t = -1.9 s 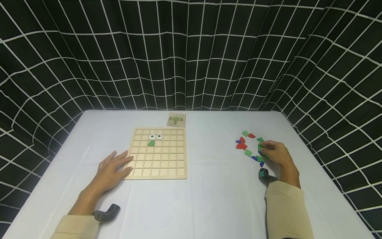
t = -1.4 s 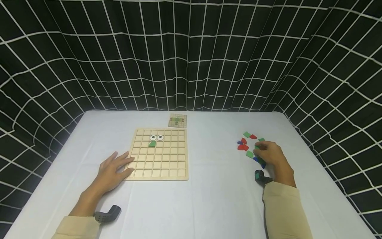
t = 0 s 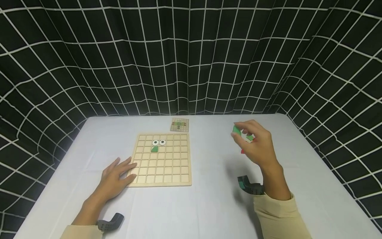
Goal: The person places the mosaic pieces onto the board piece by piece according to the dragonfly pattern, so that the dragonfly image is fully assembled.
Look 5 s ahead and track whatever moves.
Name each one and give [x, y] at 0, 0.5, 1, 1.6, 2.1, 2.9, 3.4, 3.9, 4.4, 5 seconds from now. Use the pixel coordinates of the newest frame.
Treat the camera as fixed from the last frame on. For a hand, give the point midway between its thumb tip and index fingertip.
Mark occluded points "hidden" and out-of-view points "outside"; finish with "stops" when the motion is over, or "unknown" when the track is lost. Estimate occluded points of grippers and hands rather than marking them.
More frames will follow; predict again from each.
green quarter-circle tile: [237, 130] [203, 133] [178, 135] [166, 141] [163, 147] stops
right hand: [238, 130] [203, 132] [178, 134] [166, 140] [164, 146] [167, 146] [173, 136] [187, 136] [218, 141] [255, 139]

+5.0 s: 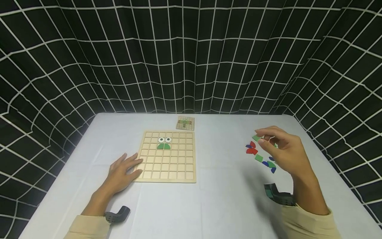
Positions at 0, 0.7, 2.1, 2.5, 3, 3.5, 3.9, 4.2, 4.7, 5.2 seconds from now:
right hand: [262, 138] [278, 143] [273, 166] [273, 166] [273, 166] [275, 162] [273, 164] [273, 165] [274, 165] [268, 167]

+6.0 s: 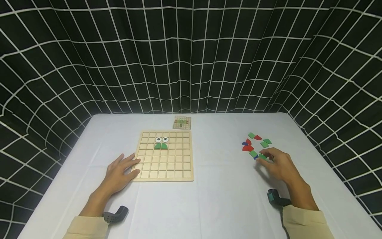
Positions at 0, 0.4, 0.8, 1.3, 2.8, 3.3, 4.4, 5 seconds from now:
green quarter-circle tile: [262, 157] [243, 146] [216, 141] [186, 141] [166, 150] stops
right hand: [262, 157] [243, 147] [215, 142] [187, 141] [167, 150] [170, 150] [179, 140] [218, 132]

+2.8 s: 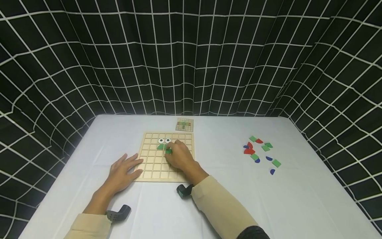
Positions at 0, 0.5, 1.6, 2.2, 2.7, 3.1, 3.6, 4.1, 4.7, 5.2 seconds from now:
green quarter-circle tile: [269, 145] [269, 145] [269, 145] [269, 145] [269, 145] [269, 145] [269, 145] [269, 145] [272, 140] [258, 135]
right hand: [170, 151] [172, 151] [182, 141] [221, 134] [252, 127] [273, 127] [276, 138] [274, 146] [276, 141] [264, 137]

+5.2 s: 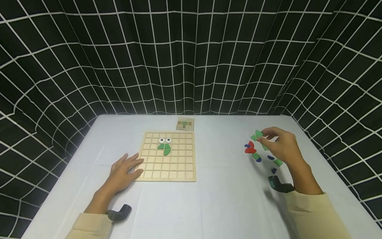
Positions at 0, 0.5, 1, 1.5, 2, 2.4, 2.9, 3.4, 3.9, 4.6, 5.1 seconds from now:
green quarter-circle tile: [258, 134] [231, 135] [198, 138] [175, 142] [164, 147] [161, 150] stops
right hand: [264, 136] [237, 138] [204, 141] [179, 144] [167, 148] [165, 151] [164, 152] [164, 152] [173, 142] [208, 131] [243, 121]

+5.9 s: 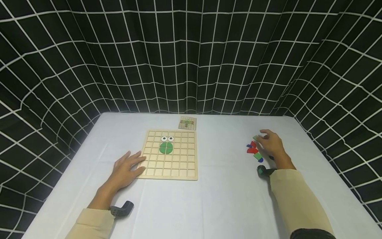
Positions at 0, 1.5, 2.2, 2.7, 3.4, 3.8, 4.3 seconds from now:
green square tile: [257, 138] [246, 122] [218, 125] [193, 126] [166, 134] [158, 140] [157, 144]
right hand: [263, 134] [251, 123] [223, 126] [198, 127] [169, 133] [161, 139] [161, 143]

